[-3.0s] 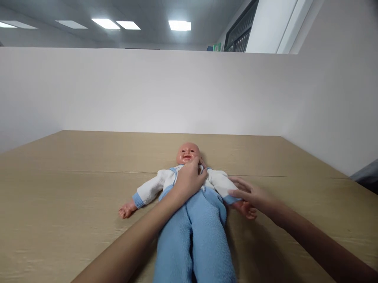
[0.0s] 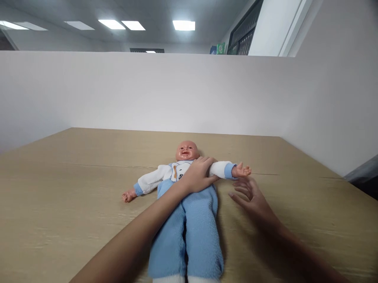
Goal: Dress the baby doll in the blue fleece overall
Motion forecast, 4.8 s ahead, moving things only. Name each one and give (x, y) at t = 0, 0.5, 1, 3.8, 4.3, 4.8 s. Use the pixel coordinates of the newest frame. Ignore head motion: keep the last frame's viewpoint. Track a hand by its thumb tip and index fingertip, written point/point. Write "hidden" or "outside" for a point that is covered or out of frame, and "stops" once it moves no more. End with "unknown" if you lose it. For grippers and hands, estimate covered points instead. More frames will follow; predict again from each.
baby doll in blue fleece overall: (187, 196) (182, 192) (171, 186) hidden hidden (172, 186)
left hand: (219, 177)/(219, 168) (193, 154)/(193, 148) (164, 143)/(174, 141) unknown
right hand: (230, 193)/(236, 177) (204, 181)/(199, 180) (190, 174)/(181, 176) (205, 211)/(205, 214) (214, 217)/(224, 224) (211, 216)/(223, 224)

